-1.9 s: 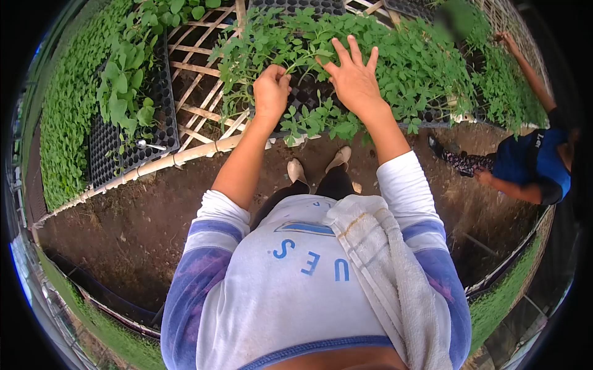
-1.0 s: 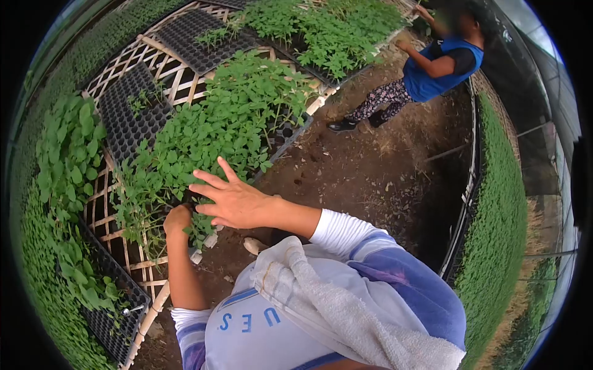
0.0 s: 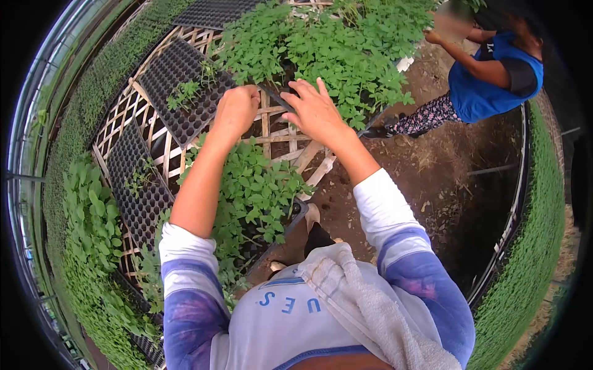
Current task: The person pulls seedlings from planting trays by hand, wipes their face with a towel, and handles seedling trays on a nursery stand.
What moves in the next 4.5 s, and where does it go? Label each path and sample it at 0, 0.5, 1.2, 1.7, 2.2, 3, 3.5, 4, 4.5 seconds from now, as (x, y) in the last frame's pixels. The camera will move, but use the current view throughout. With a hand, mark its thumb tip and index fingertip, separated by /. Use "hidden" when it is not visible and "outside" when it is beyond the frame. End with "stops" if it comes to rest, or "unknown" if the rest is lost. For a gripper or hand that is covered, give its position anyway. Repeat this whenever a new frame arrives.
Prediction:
leafy seedling with soil plug: hidden (279, 58) (280, 59) (276, 60) (258, 50) (154, 311) (185, 283) (183, 283) hidden
left hand: (255, 98)/(253, 96) (284, 75)/(280, 73) (286, 74)/(282, 73) (281, 67)/(280, 67) (264, 52)/(264, 52) (166, 316)/(166, 314) (194, 291)/(190, 288) (191, 292)/(191, 289) (151, 305)/(149, 300)
right hand: (286, 113)/(285, 93) (311, 95)/(316, 80) (312, 94)/(316, 78) (314, 95)/(317, 80) (312, 100)/(314, 84) (208, 334)/(197, 328) (217, 332)/(210, 327) (216, 324)/(210, 321) (217, 323)/(201, 318)

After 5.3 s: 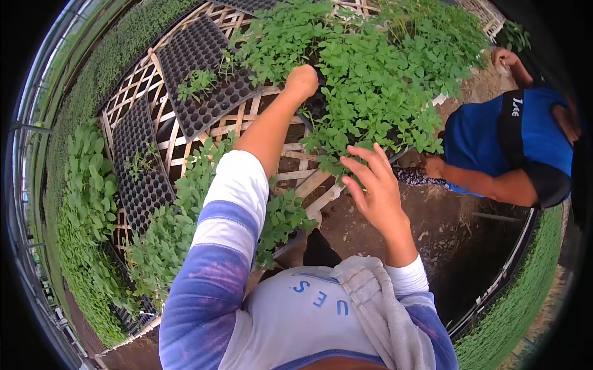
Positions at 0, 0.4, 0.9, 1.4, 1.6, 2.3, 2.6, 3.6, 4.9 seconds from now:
leafy seedling with soil plug: (310, 61) (314, 57) (287, 48) (123, 273) (123, 303) (163, 284) (165, 282) hidden hidden
left hand: (313, 82)/(313, 81) (317, 77)/(320, 69) (297, 58)/(298, 59) (115, 274)/(114, 275) (123, 305)/(124, 302) (173, 289)/(172, 286) (174, 290)/(174, 285) (147, 300)/(145, 294) (314, 91)/(317, 84)
right hand: (348, 179)/(347, 161) (364, 179)/(363, 162) (341, 200)/(339, 184) (180, 323)/(169, 320) (177, 338)/(163, 333) (198, 326)/(189, 319) (198, 326)/(189, 319) (187, 328)/(177, 325) (314, 104)/(313, 84)

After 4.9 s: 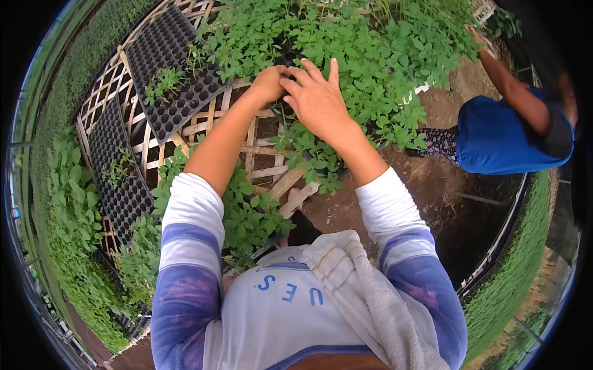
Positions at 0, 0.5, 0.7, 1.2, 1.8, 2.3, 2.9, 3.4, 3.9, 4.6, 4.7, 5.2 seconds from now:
leafy seedling with soil plug: hidden (293, 41) (293, 35) (298, 28) (199, 38) (97, 341) (141, 355) (144, 334) (149, 320) (162, 288) (163, 289) (167, 289)
left hand: (287, 84)/(291, 75) (295, 53)/(295, 45) (298, 51)/(298, 40) (297, 40)/(298, 37) (200, 40)/(206, 37) (116, 341)/(114, 338) (140, 355)/(140, 351) (150, 334)/(150, 330) (157, 321)/(158, 317) (172, 292)/(173, 289) (173, 293)/(172, 290) (180, 294)/(179, 292)
right hand: (285, 103)/(284, 81) (320, 91)/(330, 71) (322, 94)/(331, 73) (325, 94)/(334, 72) (291, 157)/(299, 125) (211, 336)/(205, 332) (179, 343)/(172, 340) (198, 326)/(189, 319) stops

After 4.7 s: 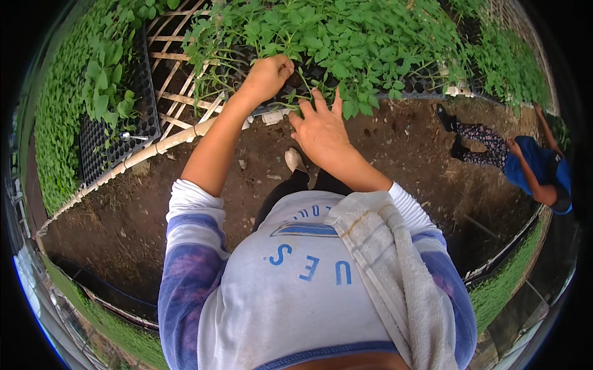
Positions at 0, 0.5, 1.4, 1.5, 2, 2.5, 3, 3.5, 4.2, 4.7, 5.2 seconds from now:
left hand: (290, 70)/(287, 69) (294, 82)/(292, 78) (274, 91)/(288, 81) (277, 92)/(287, 80) (290, 82)/(296, 79) (283, 70)/(289, 61) (278, 81)/(295, 79) (258, 76)/(269, 69) (286, 101)/(287, 91) (283, 128)/(282, 112) (214, 140)/(201, 106)
right hand: (296, 131)/(296, 117) (296, 130)/(296, 116) (299, 84)/(306, 77) (310, 75)/(308, 71) (322, 69)/(316, 68) (280, 62)/(278, 50) (328, 84)/(321, 74) (302, 140)/(299, 134) (309, 75)/(299, 76) (309, 114)/(305, 100) (300, 87)/(302, 80)

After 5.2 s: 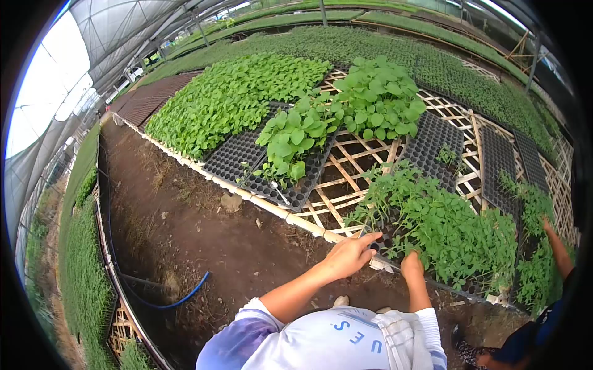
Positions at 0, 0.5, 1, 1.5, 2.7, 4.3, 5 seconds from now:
leafy seedling with soil plug: hidden hidden hidden hidden hidden (551, 238) (503, 229)
left hand: (373, 253)/(379, 232) (344, 215)/(346, 197) (359, 211)/(359, 198) (378, 259)/(381, 250) (510, 250)/(514, 246) (545, 243)/(544, 242) unknown
right hand: (408, 257)/(410, 253) (410, 258)/(412, 253) (417, 266)/(413, 259) (396, 278)/(396, 263) (493, 312)/(491, 322) (540, 258)/(544, 254) unknown

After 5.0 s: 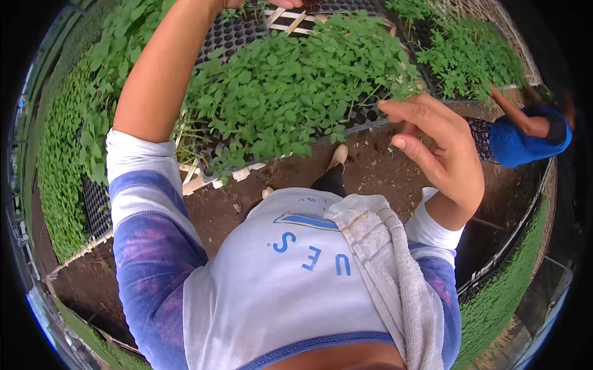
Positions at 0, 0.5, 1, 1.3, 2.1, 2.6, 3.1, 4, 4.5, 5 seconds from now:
leafy seedling with soil plug: (349, 34) (166, 144) (216, 135) (215, 134) (199, 134) (199, 134) (199, 134) hidden hidden hidden

